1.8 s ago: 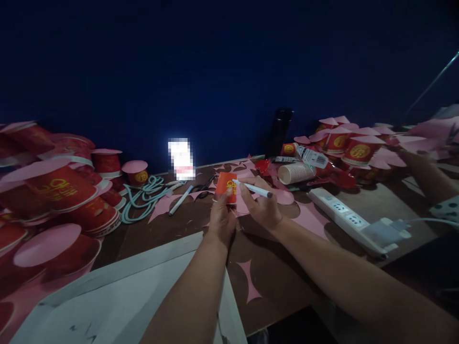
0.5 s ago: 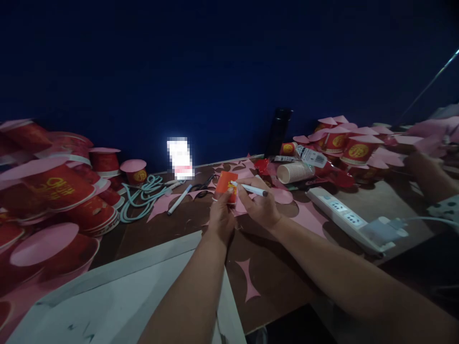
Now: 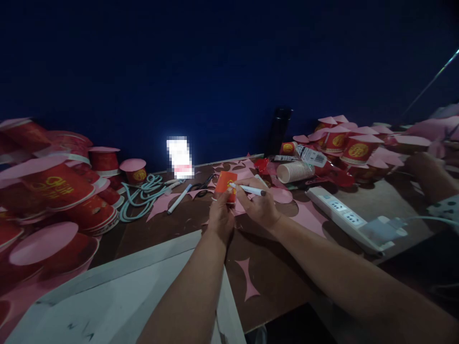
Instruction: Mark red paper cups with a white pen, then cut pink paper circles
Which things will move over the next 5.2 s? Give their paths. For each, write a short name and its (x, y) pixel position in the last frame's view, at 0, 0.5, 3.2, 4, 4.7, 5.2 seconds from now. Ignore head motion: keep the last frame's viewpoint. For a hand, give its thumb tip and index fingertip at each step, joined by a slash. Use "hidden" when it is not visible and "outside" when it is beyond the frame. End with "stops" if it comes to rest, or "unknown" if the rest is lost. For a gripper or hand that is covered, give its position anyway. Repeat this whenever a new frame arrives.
white marker pen: (248, 189) (250, 189) (247, 190) (248, 188) (254, 181) (251, 180)
left hand: (233, 188)/(229, 183) (231, 188)/(228, 181) (232, 187)/(228, 180) (229, 185)/(224, 179) (232, 186)/(226, 182) (249, 191)/(243, 190)
right hand: (238, 188)/(235, 185) (240, 190)/(237, 182) (238, 191)/(230, 182) (240, 189)/(234, 180) (245, 178)/(243, 172) (240, 178)/(241, 171)

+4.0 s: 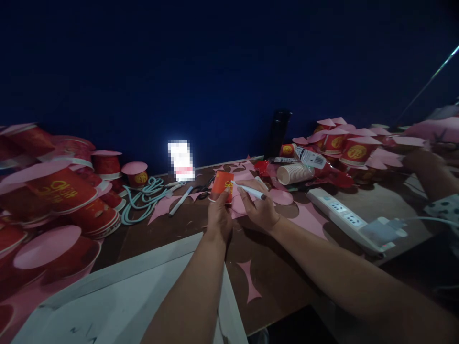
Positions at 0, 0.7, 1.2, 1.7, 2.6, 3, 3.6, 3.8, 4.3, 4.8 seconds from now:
red paper cup with gold print: (222, 186) (222, 185) (232, 185) (226, 185) stops
white marker pen: (249, 190) (255, 184) (251, 182) (257, 180) (251, 189) stops
left hand: (230, 188)/(225, 182) (233, 188)/(227, 185) (250, 193)/(244, 192) (230, 186)/(228, 182) (233, 189)/(230, 187) (233, 190)/(230, 187) (233, 189)/(230, 186) (233, 189)/(229, 184) (232, 189)/(229, 186) (230, 189)/(228, 189)
right hand: (241, 191)/(235, 183) (245, 180)/(244, 174) (241, 180)/(241, 174) (250, 178)/(248, 169) (243, 190)/(237, 183) stops

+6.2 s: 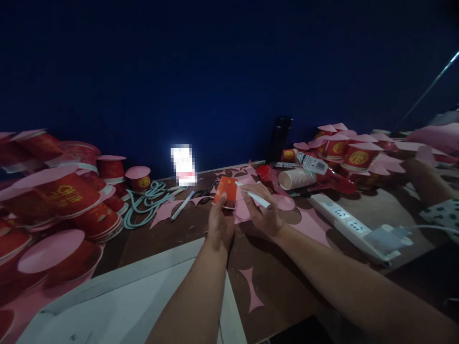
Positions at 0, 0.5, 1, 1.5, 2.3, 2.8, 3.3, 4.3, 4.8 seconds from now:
red paper cup with gold print: (227, 192) (222, 191) (217, 188) (218, 185) (229, 178) (232, 180) (234, 179) (224, 178) (223, 179)
white marker pen: (256, 198) (253, 200) (246, 202) (245, 196) (244, 187) (249, 191) (249, 190) (250, 196) (246, 196)
left hand: (228, 193)/(226, 188) (220, 192)/(221, 186) (213, 192)/(212, 192) (218, 195)/(215, 192) (220, 190)/(220, 187) (231, 191)/(234, 189) (229, 192)/(232, 189) (219, 189)/(219, 190) (221, 190)/(219, 192)
right hand: (246, 196)/(241, 189) (243, 198)/(238, 188) (240, 201)/(232, 192) (239, 198)/(234, 188) (233, 193)/(237, 178) (235, 195)/(245, 180) (235, 195)/(245, 178) (243, 198)/(239, 185) (241, 198)/(235, 187)

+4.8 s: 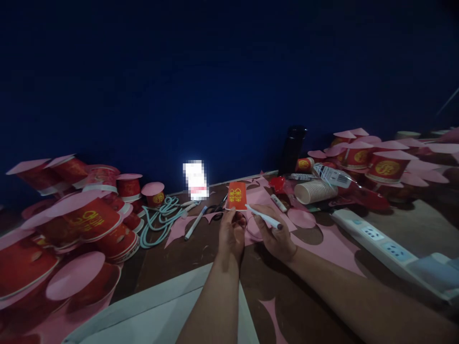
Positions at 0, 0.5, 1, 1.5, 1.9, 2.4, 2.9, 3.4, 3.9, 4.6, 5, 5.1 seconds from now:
red paper cup with gold print: (237, 196) (237, 194) (245, 194) stops
left hand: (235, 208)/(234, 210) (241, 208)/(239, 209) (250, 209)/(249, 209) (251, 209)/(251, 209) (251, 210)/(251, 211) (252, 209)/(251, 210) (251, 209)/(250, 209) (251, 210)/(249, 209) (248, 209)/(248, 210) stops

